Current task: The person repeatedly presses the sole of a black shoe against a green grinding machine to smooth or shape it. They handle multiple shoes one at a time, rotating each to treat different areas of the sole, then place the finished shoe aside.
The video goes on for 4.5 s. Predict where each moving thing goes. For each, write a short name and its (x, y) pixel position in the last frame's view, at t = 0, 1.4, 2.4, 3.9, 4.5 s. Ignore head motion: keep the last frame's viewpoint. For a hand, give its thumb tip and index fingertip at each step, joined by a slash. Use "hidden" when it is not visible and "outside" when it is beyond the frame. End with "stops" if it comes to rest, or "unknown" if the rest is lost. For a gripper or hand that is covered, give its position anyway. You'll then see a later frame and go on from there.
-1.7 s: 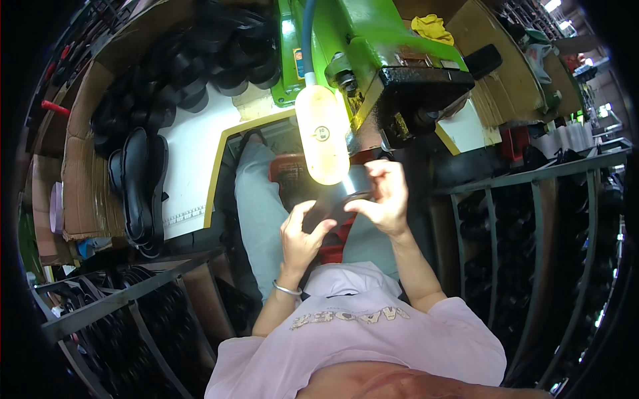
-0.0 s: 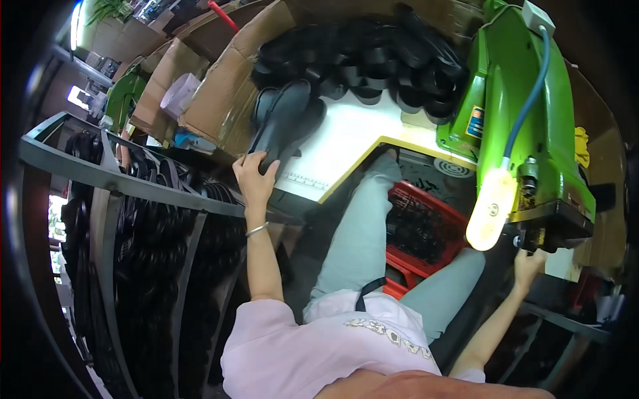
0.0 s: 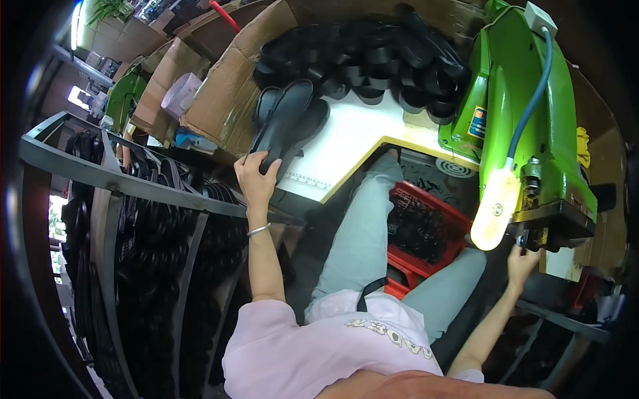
black shoe sole: (283, 124) (445, 255) (499, 253) (459, 231) (457, 231)
left hand: (277, 165)/(265, 154) (450, 258)/(454, 230) (464, 260)/(467, 236) (407, 223)/(407, 200) (410, 214)/(409, 194)
right hand: (525, 243)/(532, 235) (424, 284)/(428, 277) (542, 251)/(553, 235) (495, 244)/(512, 230) (498, 243)/(510, 232)

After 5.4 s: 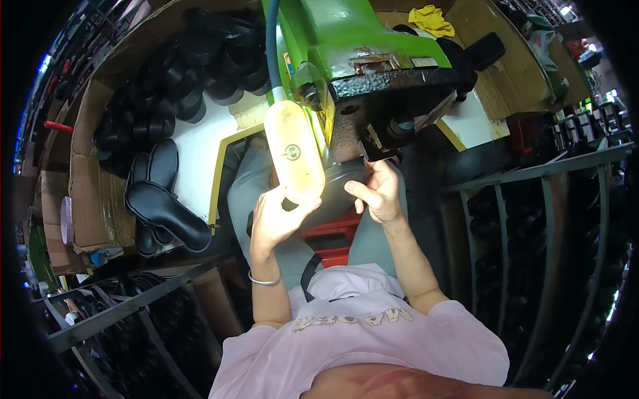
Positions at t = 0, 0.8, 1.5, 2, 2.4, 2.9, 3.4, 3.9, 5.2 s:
black shoe sole: (327, 190) (327, 193) (371, 193) (373, 175) (357, 176) (370, 173) (358, 175) (330, 193) (327, 196)
left hand: (315, 203)/(305, 196) (318, 197)/(310, 196) (357, 193)/(343, 178) (329, 196)/(317, 180) (309, 204)/(299, 188) (336, 184)/(321, 169) (345, 191)/(321, 178) (314, 204)/(291, 200) (319, 209)/(301, 192)
right hand: (347, 183)/(354, 165) (341, 190)/(350, 177) (405, 218)/(409, 201) (426, 160)/(431, 138) (402, 170)/(410, 139) (408, 162)/(416, 131) (385, 171)/(398, 137) (359, 191)/(375, 156) (351, 196)/(367, 162)

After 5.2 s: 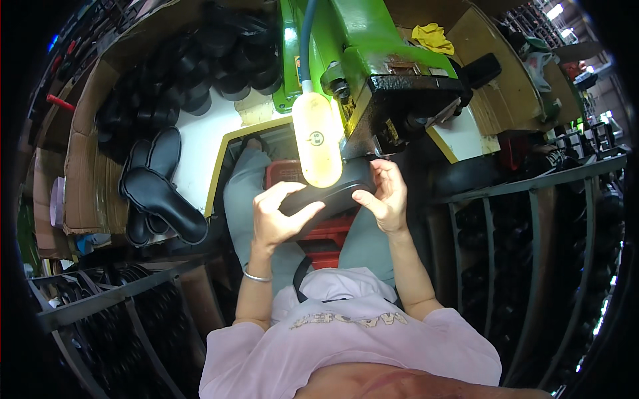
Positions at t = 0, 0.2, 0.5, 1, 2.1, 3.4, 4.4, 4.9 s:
black shoe sole: (329, 194) (328, 197) (464, 130) (415, 130) hidden hidden hidden hidden
black shoe sole: (166, 203) (166, 203) (161, 200) (263, 229) (387, 177) (366, 178) (328, 196) (357, 179)
left hand: (320, 206)/(304, 188) (303, 216)/(290, 202) (210, 235)/(188, 205) (262, 260)/(243, 234) (360, 198)/(349, 177) (315, 201)/(313, 174) (285, 216)/(283, 201) (348, 189)/(334, 172)
right hand: (353, 195)/(369, 163) (346, 204)/(355, 171) (466, 162)/(495, 154) (400, 149)/(417, 116) (435, 175)/(438, 159) (416, 159)/(422, 141) (368, 179)/(375, 162) (389, 168)/(396, 152)

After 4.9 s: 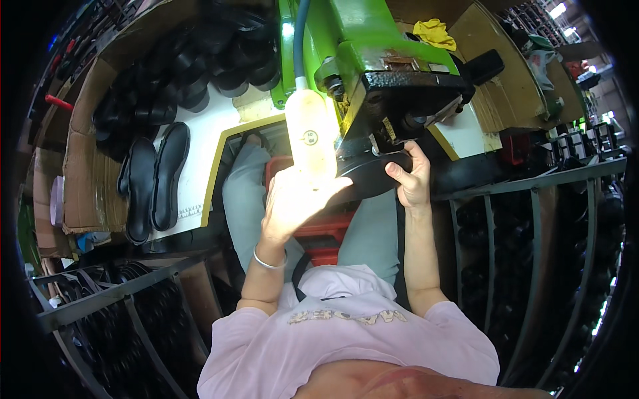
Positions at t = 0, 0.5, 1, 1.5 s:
black shoe sole: (351, 180) (329, 191) (348, 179) (325, 195)
left hand: (344, 189)/(329, 171) (313, 191)/(307, 179) (337, 185)/(331, 172) (317, 201)/(311, 193)
right hand: (386, 167)/(394, 151) (356, 175)/(366, 159) (376, 165)/(383, 152) (337, 182)/(343, 169)

